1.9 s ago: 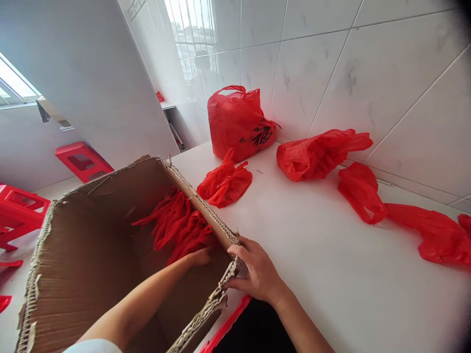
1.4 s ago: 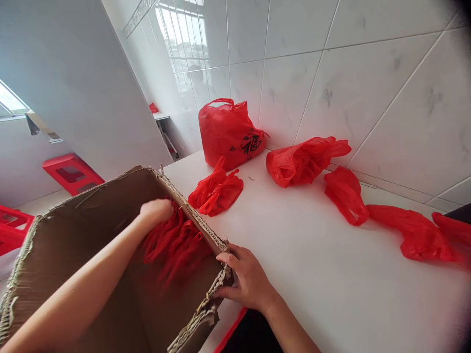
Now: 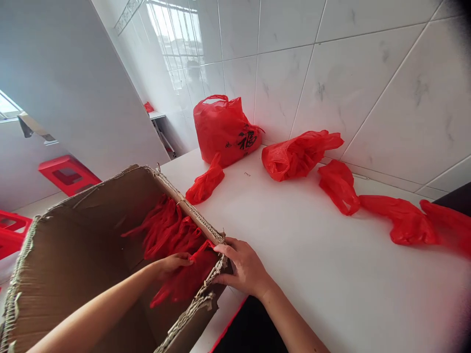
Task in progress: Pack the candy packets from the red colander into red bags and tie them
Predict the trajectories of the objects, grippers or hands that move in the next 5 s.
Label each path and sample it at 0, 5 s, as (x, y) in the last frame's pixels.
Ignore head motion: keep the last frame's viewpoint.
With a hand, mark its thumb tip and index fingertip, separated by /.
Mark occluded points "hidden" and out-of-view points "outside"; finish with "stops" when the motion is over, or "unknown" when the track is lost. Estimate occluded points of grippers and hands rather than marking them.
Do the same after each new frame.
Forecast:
left hand: (197, 259)/(195, 262) (188, 213)/(182, 218)
right hand: (212, 285)/(213, 249) (231, 320)/(231, 270)

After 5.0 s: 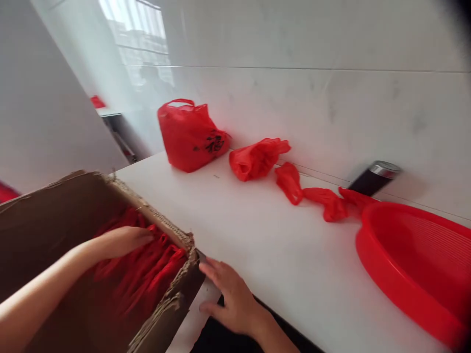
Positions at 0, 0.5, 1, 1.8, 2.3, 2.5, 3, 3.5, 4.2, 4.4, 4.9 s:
red plastic bag: (327, 203) (327, 203) (327, 203) (326, 203) (319, 234) (320, 262) (314, 269) (329, 301) (302, 294) (302, 276) (317, 296)
left hand: (155, 219)/(148, 225) (285, 235)/(287, 232) (321, 228)/(323, 223) (320, 217)/(315, 211) (326, 221)/(325, 226) (339, 242)/(338, 247) (297, 220)/(294, 226) (324, 275)/(325, 246) (276, 241)/(283, 239) (262, 222)/(269, 225) (294, 251)/(294, 239)

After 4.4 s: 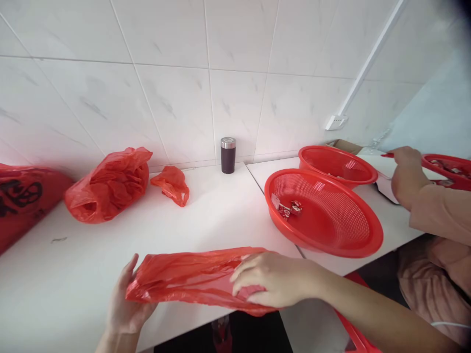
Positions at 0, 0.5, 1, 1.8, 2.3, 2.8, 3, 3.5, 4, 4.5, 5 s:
red plastic bag: (200, 279) (226, 274) (234, 276) (220, 263) (230, 262) (229, 263) (227, 262) (221, 264) (226, 267) (227, 266) (232, 269)
pink candy packet: hidden hidden (279, 188) (220, 271) stops
red and white candy packet: hidden hidden (286, 187) (237, 233) (229, 247) stops
dark red candy packet: hidden hidden (290, 187) (250, 256) (255, 267) stops
shiny red candy packet: hidden hidden hidden hidden hidden hidden (269, 190) (244, 222) (257, 254) (252, 249) (256, 259)
left hand: (142, 265)/(145, 265) (180, 267)/(182, 253) (185, 267)/(185, 250) (190, 267)/(191, 252) (196, 272)/(197, 257) (194, 275)/(195, 264) (186, 274)/(185, 264) (180, 274)/(181, 263) (190, 276)/(189, 266) (185, 275)/(184, 264) (197, 276)/(198, 277)
right hand: (251, 306)/(240, 308) (289, 225)/(276, 198) (281, 196)/(279, 189) (228, 238)/(235, 242) (269, 191)/(272, 191) (280, 213)/(277, 209) (271, 201)/(265, 189) (252, 222)/(235, 224) (263, 259)/(255, 256) (259, 246)/(247, 235) (291, 262)/(281, 257)

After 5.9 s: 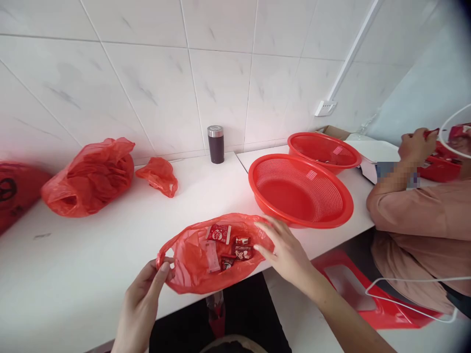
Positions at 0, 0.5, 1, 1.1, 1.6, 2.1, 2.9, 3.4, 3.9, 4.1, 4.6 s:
red plastic bag: (217, 253) (188, 238) (143, 218) (140, 225) (131, 263) (135, 227) (177, 222) (152, 265) (182, 251) (180, 257) (191, 229)
right hand: (261, 243)/(256, 224) (251, 160)/(246, 138) (164, 118)/(154, 104) (123, 117)/(112, 104) (152, 186)/(144, 179) (176, 220)/(174, 191) (205, 218)/(210, 200) (153, 240)/(152, 238) (172, 213)/(165, 221) (175, 216)/(188, 227) (209, 194)/(216, 202)

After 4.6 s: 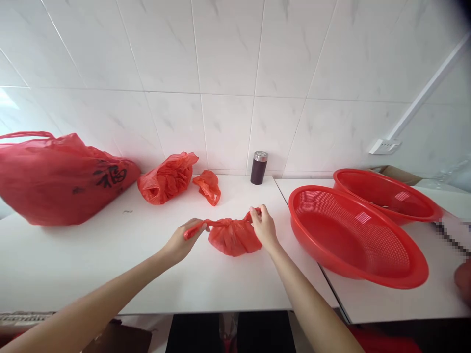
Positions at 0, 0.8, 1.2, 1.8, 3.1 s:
red plastic bag: (234, 236) (241, 232) (244, 227) (241, 227) (238, 222)
left hand: (203, 230)/(206, 240) (229, 219)/(226, 218) (233, 209)/(229, 208) (228, 210)/(229, 212) (223, 204)/(221, 206)
right hand: (252, 209)/(257, 218) (253, 216)/(258, 219) (255, 212)/(259, 217) (251, 219)/(256, 217) (252, 213)/(263, 217)

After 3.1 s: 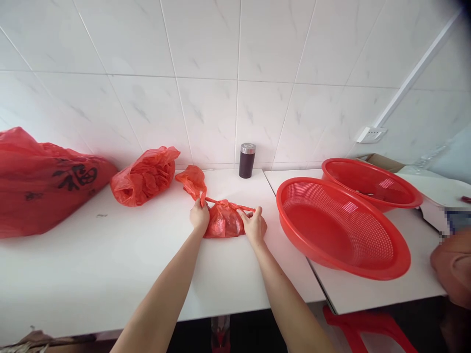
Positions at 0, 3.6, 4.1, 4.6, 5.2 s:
red plastic bag: (224, 220) hidden hidden (63, 248) (63, 248)
red plastic colander: (371, 184) (362, 153) (296, 186) (283, 233) (305, 211)
red plastic colander: (341, 228) (341, 228) (354, 218) (384, 192) (384, 192)
left hand: (209, 202)/(208, 204) (296, 238)/(292, 236) unknown
right hand: (240, 210)/(251, 214) (388, 194)/(392, 187) (360, 231)/(362, 221) (340, 281)/(337, 269) (287, 275)/(295, 253)

